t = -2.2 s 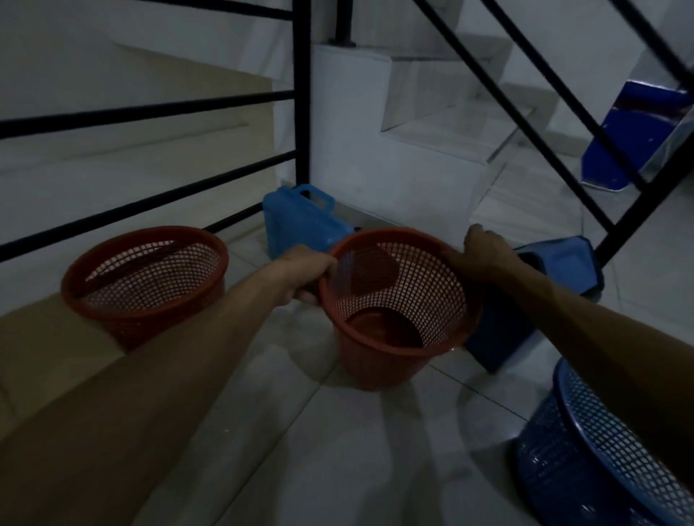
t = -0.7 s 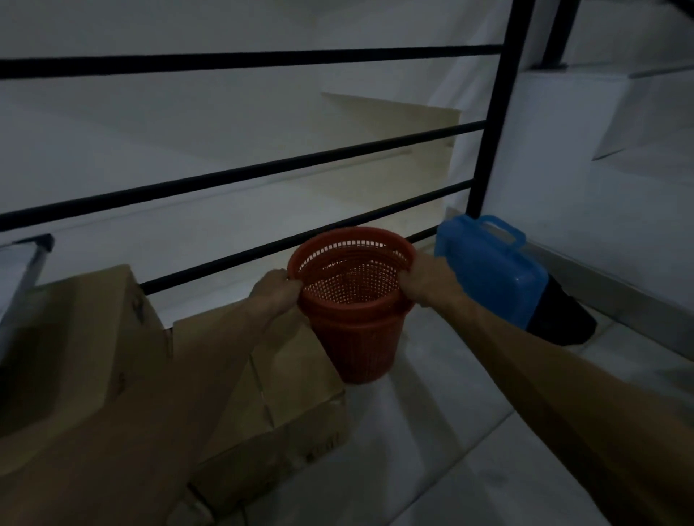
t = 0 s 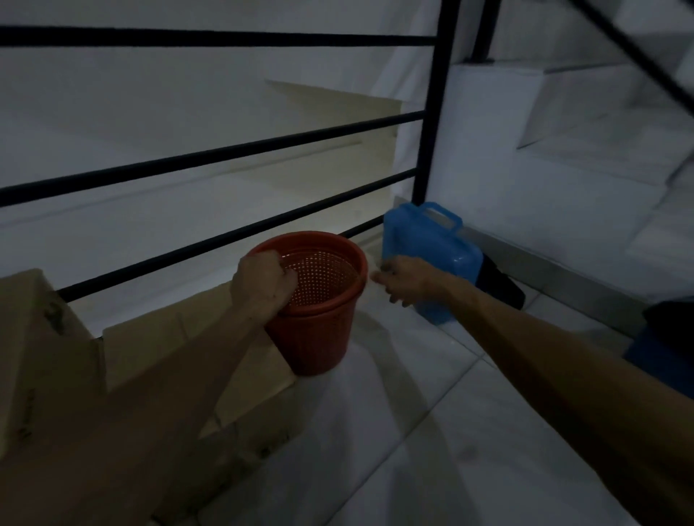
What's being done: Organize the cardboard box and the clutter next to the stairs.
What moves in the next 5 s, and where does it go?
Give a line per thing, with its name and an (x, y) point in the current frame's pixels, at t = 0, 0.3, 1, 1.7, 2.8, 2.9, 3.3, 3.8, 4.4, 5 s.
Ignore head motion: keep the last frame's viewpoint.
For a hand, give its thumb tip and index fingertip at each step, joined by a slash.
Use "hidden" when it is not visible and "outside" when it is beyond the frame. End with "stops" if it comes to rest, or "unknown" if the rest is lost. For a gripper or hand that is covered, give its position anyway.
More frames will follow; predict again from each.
red mesh wastebasket: (311, 287) (311, 304) stops
blue mesh wastebasket: outside outside outside (675, 418) (312, 222) (306, 237) (309, 268) (309, 264) (306, 259) (289, 252)
left hand: (288, 268)/(283, 272) (417, 273)/(414, 282) outside (585, 325)/(567, 335) (263, 195)/(258, 226) (258, 238)/(252, 252) (267, 276)/(229, 269) (261, 270)/(225, 259) (289, 256)/(263, 240) (311, 297)/(309, 288)
right hand: (371, 270)/(381, 276) (478, 261)/(486, 279) outside outside (372, 223)/(367, 229) (362, 232)/(359, 244) (360, 263)/(377, 257) (358, 265)/(369, 252) (352, 251)/(363, 238) (343, 259)/(340, 279)

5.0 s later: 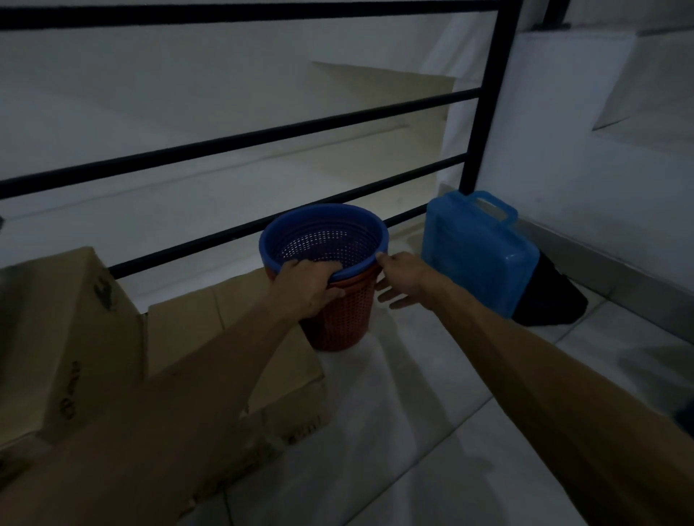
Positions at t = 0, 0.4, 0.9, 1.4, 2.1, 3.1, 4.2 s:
blue swing-lid trash bin: outside outside outside outside outside (403, 359) (411, 342)
left hand: (344, 289)/(342, 280) (369, 276)/(353, 255) (577, 267)/(569, 276) outside outside/(645, 356) (365, 301)/(344, 310) (556, 343)/(539, 338)
right hand: (380, 251)/(375, 272) (401, 252)/(404, 264) (684, 255)/(679, 277) outside outside (447, 267)/(440, 301) (614, 325)/(603, 353)

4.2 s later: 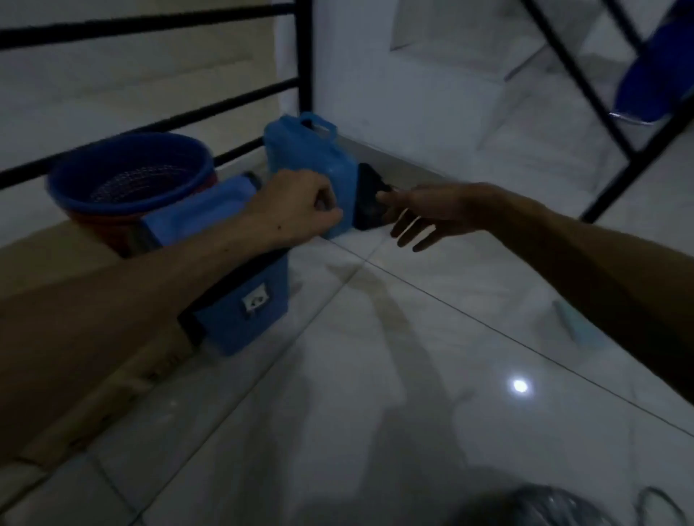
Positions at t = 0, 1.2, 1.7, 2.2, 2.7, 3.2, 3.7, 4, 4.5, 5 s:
clear plastic bag with green tie: (553, 508) (588, 511) (507, 379) (464, 316) (389, 338) (241, 418) (106, 479) (88, 484) stops
left hand: (339, 213)/(329, 212) (624, 392)/(643, 407) (555, 289)/(563, 296) (448, 286)/(456, 232) (399, 300)/(386, 288) (222, 388)/(208, 375) (65, 471)/(29, 469) (101, 470)/(68, 425) (238, 369)/(176, 353) (478, 252)/(443, 267)
right hand: (380, 194)/(386, 222) (584, 383)/(579, 386) (543, 360)/(523, 328) (473, 271)/(467, 277) (398, 273)/(401, 291) (205, 377)/(233, 376) (104, 490)/(116, 400) (95, 494)/(102, 453) (268, 383)/(264, 371) (493, 249)/(484, 251)

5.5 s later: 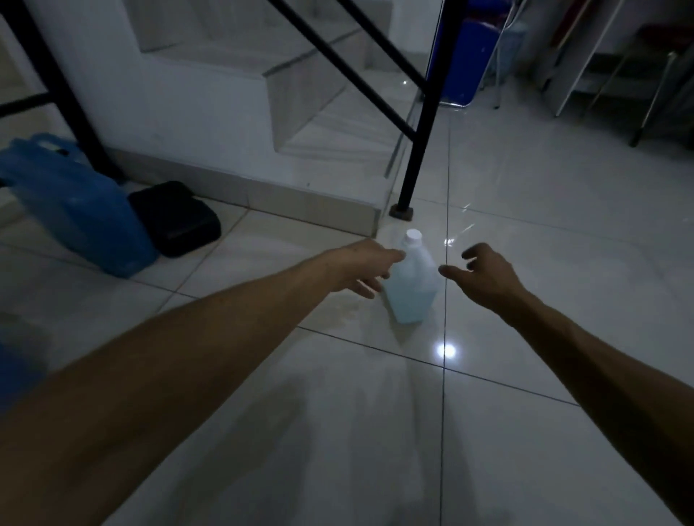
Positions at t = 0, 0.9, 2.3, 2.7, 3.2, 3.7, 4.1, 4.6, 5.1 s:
translucent white plastic jug: (411, 280) (295, 323) outside outside outside stops
blue plastic carry case: (78, 208) (78, 208) (78, 208) (78, 208) (78, 208) (78, 208) (69, 204) (70, 205) (25, 243)
left hand: (405, 251)/(390, 262) (281, 325)/(264, 258) outside outside outside outside outside outside outside
right hand: (439, 268)/(464, 257) (301, 312)/(303, 305) outside outside (6, 374)/(13, 386) (46, 158)/(72, 172) (39, 188)/(86, 176) (36, 215)/(83, 177) outside/(34, 208)

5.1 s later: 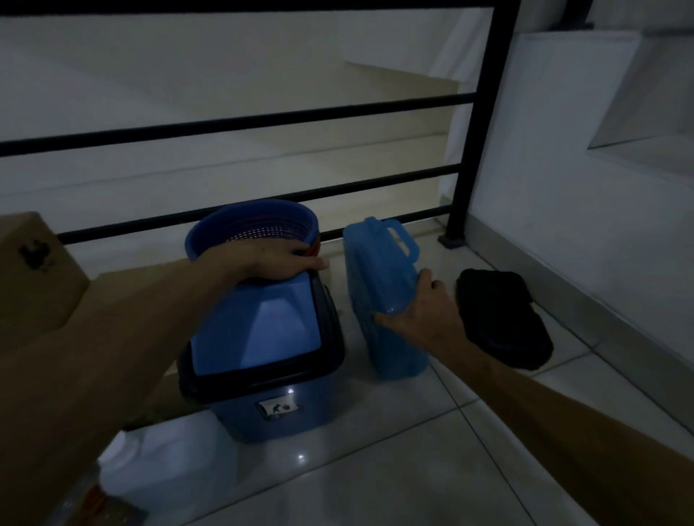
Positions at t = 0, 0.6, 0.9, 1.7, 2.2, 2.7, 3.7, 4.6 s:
blue plastic carry case: (385, 295) (364, 303) (359, 309) (360, 305) (362, 298) stops
black toolbox with green latch: (503, 317) (503, 317) (503, 317) (503, 317) (500, 317) (495, 322) (493, 399) (313, 451)
left hand: (331, 260)/(311, 249) (324, 248)/(308, 269) (320, 247)/(304, 262) (340, 229)/(319, 260) (490, 278)/(478, 294) (507, 326)/(483, 331) (452, 406)/(425, 391) outside/(228, 439)
right hand: (370, 318)/(413, 281) (357, 305)/(391, 270) (358, 298)/(375, 273) (385, 273)/(386, 263) (518, 307)/(550, 321) (512, 345)/(540, 343) (501, 404)/(513, 410) (336, 511)/(316, 436)

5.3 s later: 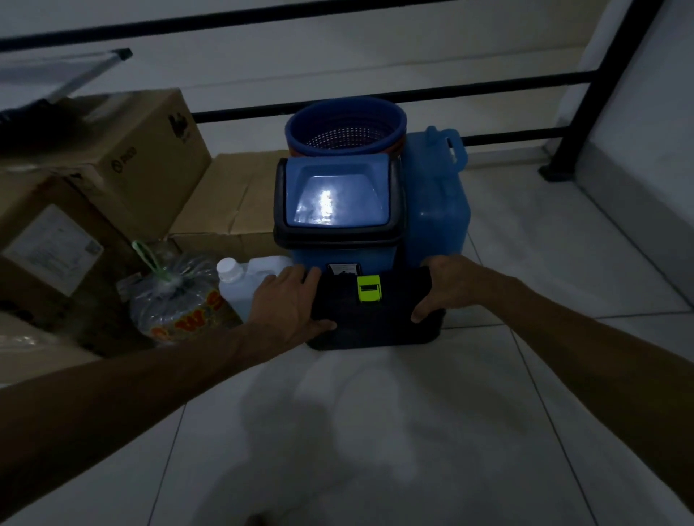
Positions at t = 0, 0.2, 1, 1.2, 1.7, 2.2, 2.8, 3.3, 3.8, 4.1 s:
small framed whiteboard: (52, 81) (52, 81) (52, 81) (52, 81) (52, 81) outside outside outside outside outside
left hand: (338, 324)/(317, 277) (336, 322)/(313, 274) (333, 304)/(309, 278) (338, 297)/(308, 291) (187, 108)/(170, 128) (14, 122)/outside outside outside outside (203, 12)/(211, 41)
right hand: (409, 324)/(421, 282) (409, 319)/(418, 280) (442, 277)/(452, 260) (443, 254)/(460, 248) (306, 120)/(323, 128) (89, 117)/(108, 133) outside outside outside outside

